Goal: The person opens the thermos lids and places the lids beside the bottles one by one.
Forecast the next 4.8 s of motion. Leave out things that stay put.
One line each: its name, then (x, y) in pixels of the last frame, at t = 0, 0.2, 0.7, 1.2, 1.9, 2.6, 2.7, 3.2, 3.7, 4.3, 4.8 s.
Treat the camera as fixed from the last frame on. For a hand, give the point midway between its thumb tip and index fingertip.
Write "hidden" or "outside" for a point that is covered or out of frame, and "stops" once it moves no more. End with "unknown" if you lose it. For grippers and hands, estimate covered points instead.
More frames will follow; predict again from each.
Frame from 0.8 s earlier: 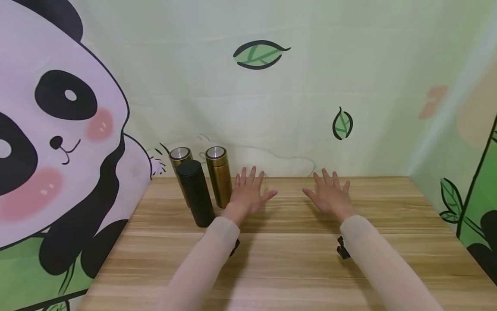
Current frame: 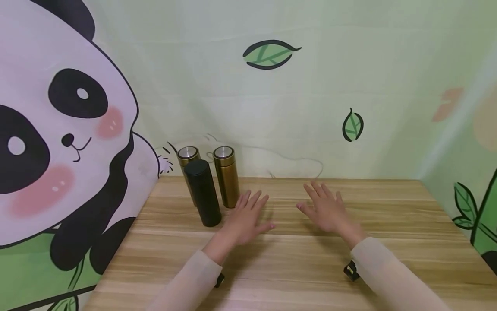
black thermos bottle: (205, 199) (205, 199) (205, 199) (205, 199) (205, 199) (205, 199) (204, 198) (205, 198) (205, 198) (210, 200) (222, 202)
black thermos lid: (197, 171) (197, 171) (197, 171) (197, 171) (197, 171) (197, 171) (197, 171) (198, 171) (199, 172) (203, 171) (217, 172)
left hand: (267, 205) (262, 212) (237, 218) (215, 214) (203, 205) (202, 194) (203, 194) (205, 194) (206, 193) (210, 194) (221, 196)
right hand: (294, 191) (286, 195) (266, 202) (250, 205) (231, 202) (220, 198) (220, 199) (217, 200) (216, 199) (220, 199) (229, 200)

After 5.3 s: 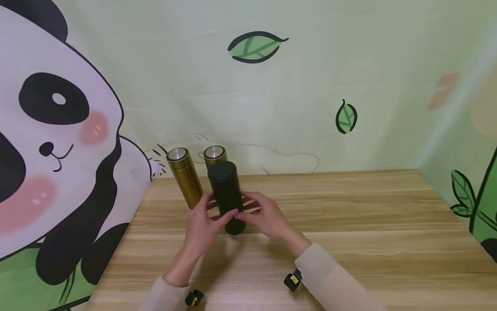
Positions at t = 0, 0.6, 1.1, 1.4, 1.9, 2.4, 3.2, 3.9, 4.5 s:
black thermos bottle: (229, 203) (249, 203) (262, 202) (269, 202) (277, 202) (284, 205) (287, 210) stops
black thermos lid: (222, 174) (244, 173) (259, 174) (267, 173) (276, 174) (284, 175) (288, 180) stops
left hand: (229, 197) (246, 197) (258, 196) (264, 196) (272, 196) (277, 198) (281, 202) stops
right hand: (235, 200) (252, 200) (264, 201) (270, 201) (277, 202) (283, 204) (287, 208) stops

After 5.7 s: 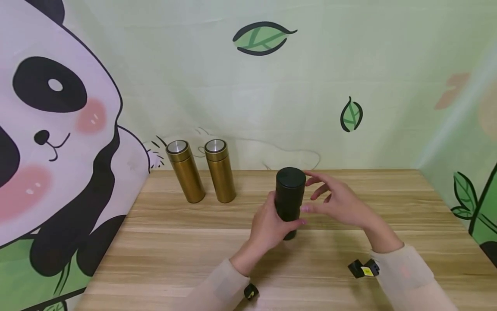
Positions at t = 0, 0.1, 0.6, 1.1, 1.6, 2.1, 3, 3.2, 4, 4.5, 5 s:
right hand: (296, 187) (295, 185) (286, 178) (279, 178) (277, 181) (278, 183) (276, 183) (275, 183) (277, 185) (281, 189) (283, 189)

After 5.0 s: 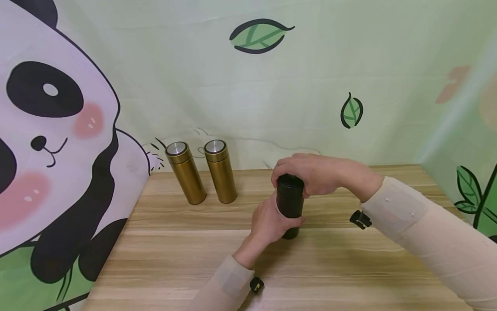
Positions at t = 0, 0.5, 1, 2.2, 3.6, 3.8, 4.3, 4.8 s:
right hand: (285, 189) (279, 188) (276, 176) (281, 182) (279, 182) (280, 183) (283, 185) (285, 187)

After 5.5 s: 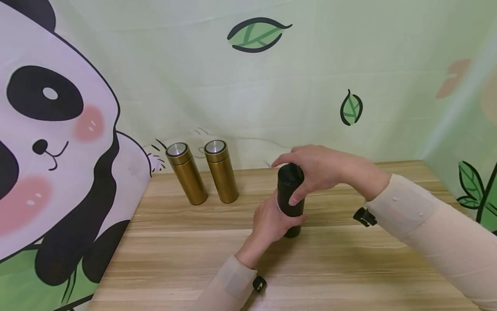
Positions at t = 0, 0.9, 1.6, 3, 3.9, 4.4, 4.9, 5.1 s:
black thermos lid: (291, 175) (291, 176) (291, 175) (290, 177) (291, 176) (295, 172) (303, 168) (308, 169)
right hand: (276, 182) (281, 185) (280, 182) (283, 186) (283, 183) (291, 177) (295, 174) (298, 174)

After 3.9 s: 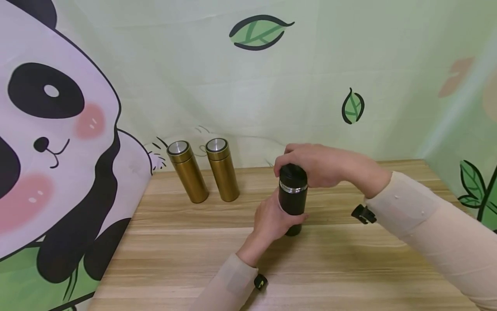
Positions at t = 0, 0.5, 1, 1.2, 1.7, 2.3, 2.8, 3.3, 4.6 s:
black thermos lid: (293, 175) (296, 171) (305, 166) (310, 167) (315, 171) (318, 178) (319, 186) (318, 196) (318, 208)
right hand: (285, 182) (292, 175) (296, 172) (300, 172) (303, 174) (305, 181) (305, 188) (304, 197) (305, 205)

